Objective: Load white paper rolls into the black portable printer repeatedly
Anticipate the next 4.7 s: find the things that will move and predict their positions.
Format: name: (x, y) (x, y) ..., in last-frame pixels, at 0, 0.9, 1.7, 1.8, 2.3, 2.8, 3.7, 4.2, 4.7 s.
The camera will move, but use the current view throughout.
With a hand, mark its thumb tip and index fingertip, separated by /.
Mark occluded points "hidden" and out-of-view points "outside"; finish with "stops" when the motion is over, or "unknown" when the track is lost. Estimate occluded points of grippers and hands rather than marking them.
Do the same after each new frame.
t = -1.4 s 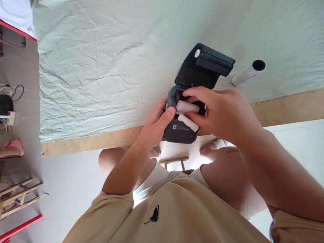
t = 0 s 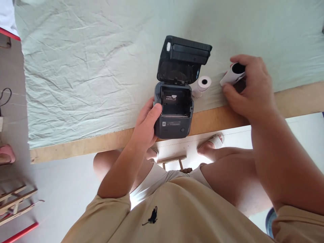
black portable printer: (175, 101) (175, 103) (175, 103) (176, 107) (176, 111) (173, 109) (178, 105) (174, 102) (174, 100)
thin paper roll with wide black core: (233, 74) (177, 103) (176, 113) (176, 115) (173, 126) (172, 125) (177, 107) (252, 64) (236, 69)
left hand: (161, 98)/(167, 102) (167, 103)/(170, 100) (177, 121)/(164, 89) (175, 119)/(163, 89) (170, 109)/(170, 98) (150, 92)/(158, 108) (165, 97)/(171, 104) (156, 94)/(166, 102) (155, 95)/(166, 103)
right hand: (225, 82)/(226, 58) (194, 101)/(176, 97) (208, 94)/(212, 69) (214, 91)/(217, 87) (179, 115)/(206, 114) (181, 124)/(202, 113) (188, 109)/(179, 106) (230, 69)/(236, 67) (198, 93)/(199, 70)

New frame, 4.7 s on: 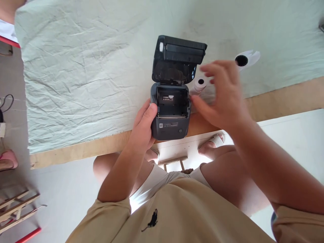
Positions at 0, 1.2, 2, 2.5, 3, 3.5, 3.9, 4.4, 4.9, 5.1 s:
black portable printer: (172, 101) (174, 103) (172, 102) (171, 99) (171, 112) (168, 111) (170, 108) (173, 106) (172, 103) (172, 102)
white paper roll with small core: (199, 85) (173, 100) (171, 106) (172, 111) (173, 126) (171, 124) (171, 122) (175, 110) (222, 74) (215, 81)
left hand: (152, 97)/(164, 105) (163, 104)/(166, 101) (161, 102)/(166, 103) (174, 121)/(161, 89) (167, 113)/(163, 96) (149, 90)/(164, 100) (144, 89)/(163, 103) (161, 104)/(169, 101) (159, 97)/(162, 94) (159, 98)/(162, 94)
right hand: (196, 93)/(196, 70) (185, 96)/(173, 99) (194, 96)/(177, 105) (198, 95)/(203, 52) (174, 115)/(171, 86) (181, 109)/(176, 82) (180, 111)/(179, 95) (182, 103)/(175, 105) (203, 79)/(205, 80) (192, 87)/(204, 83)

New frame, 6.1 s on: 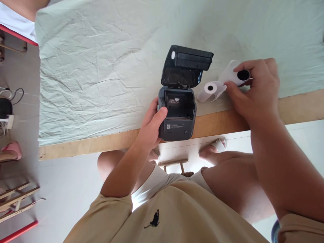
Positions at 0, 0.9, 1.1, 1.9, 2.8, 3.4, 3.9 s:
black portable printer: (179, 104) (179, 104) (179, 104) (179, 104) (178, 104) (177, 113) (176, 113)
thin paper roll with wide black core: (237, 76) (267, 69) (252, 75) (183, 103) (176, 111) (180, 124) (177, 125)
left hand: (167, 99)/(168, 96) (166, 101)/(169, 101) (166, 100)/(169, 100) (170, 104)/(172, 99) (168, 107)/(166, 96) (177, 119)/(163, 91) (168, 103)/(168, 98)
right hand: (227, 90)/(230, 72) (252, 72)/(259, 48) unknown

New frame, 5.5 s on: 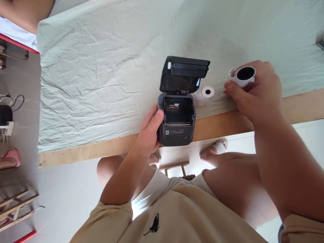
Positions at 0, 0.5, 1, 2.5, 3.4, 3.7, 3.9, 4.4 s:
black portable printer: (178, 111) (178, 110) (179, 110) (177, 110) (178, 118) stops
white paper roll with small core: (204, 95) (204, 95) (208, 99) (173, 117) (182, 132) (178, 130) stops
thin paper roll with wide black core: (241, 79) (231, 79) stops
left hand: (164, 104)/(170, 108) (163, 104)/(171, 107) (163, 105)/(171, 107) (172, 116)/(169, 100) (176, 125)/(169, 103) (173, 117)/(168, 99) (173, 110)/(169, 100) (160, 97)/(164, 115)
right hand: (225, 82)/(225, 80) (203, 102)/(205, 81) (202, 107)/(200, 93) (180, 117)/(182, 125) (182, 118)/(181, 93) (181, 118)/(180, 95) (181, 117)/(179, 94) (186, 122)/(184, 95)

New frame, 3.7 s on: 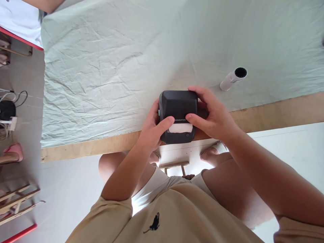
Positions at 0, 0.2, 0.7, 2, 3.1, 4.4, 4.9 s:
black portable printer: (178, 116) (178, 116) (178, 116) (182, 110) (182, 109) (181, 111) (179, 117)
white paper roll with small core: (180, 128) (181, 127) (179, 127) (225, 87) (205, 93) stops
thin paper roll with wide black core: (233, 79) (233, 79) (233, 79) hidden (241, 74) (181, 117) (179, 128)
left hand: (175, 115)/(170, 98) (175, 109)/(171, 99) (163, 95)/(166, 113) (170, 104)/(175, 108) (170, 103)/(175, 107) (184, 126)/(171, 97) (178, 113)/(174, 102)
right hand: (183, 117)/(182, 93) (183, 116)/(181, 93) (188, 121)/(186, 94) (203, 96)/(206, 86) (230, 86)/(239, 54) (212, 99)/(216, 77) (186, 119)/(208, 126)

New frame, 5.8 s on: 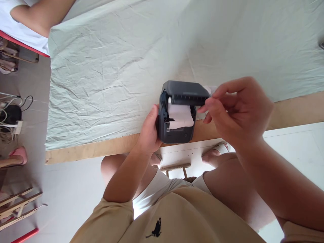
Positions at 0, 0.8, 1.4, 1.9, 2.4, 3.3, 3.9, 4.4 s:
white paper roll with small core: (210, 90) (210, 90) (210, 90) (205, 92) (183, 110) (180, 120) (180, 130) (179, 131)
thin paper roll with wide black core: (180, 115) (268, 64) (234, 80) stops
left hand: (160, 98)/(172, 108) (169, 107)/(173, 107) (171, 109)/(173, 111) (172, 109)/(173, 109) (174, 108)/(175, 107) (183, 125)/(172, 101) (175, 116)/(172, 102) (174, 116)/(172, 104)
right hand: (200, 101)/(209, 106) (266, 64)/(249, 52) (218, 93)/(217, 71) (200, 98)/(207, 82) (185, 111)/(181, 113) (209, 104)/(208, 75) (183, 119)/(181, 95) (183, 119)/(181, 95)

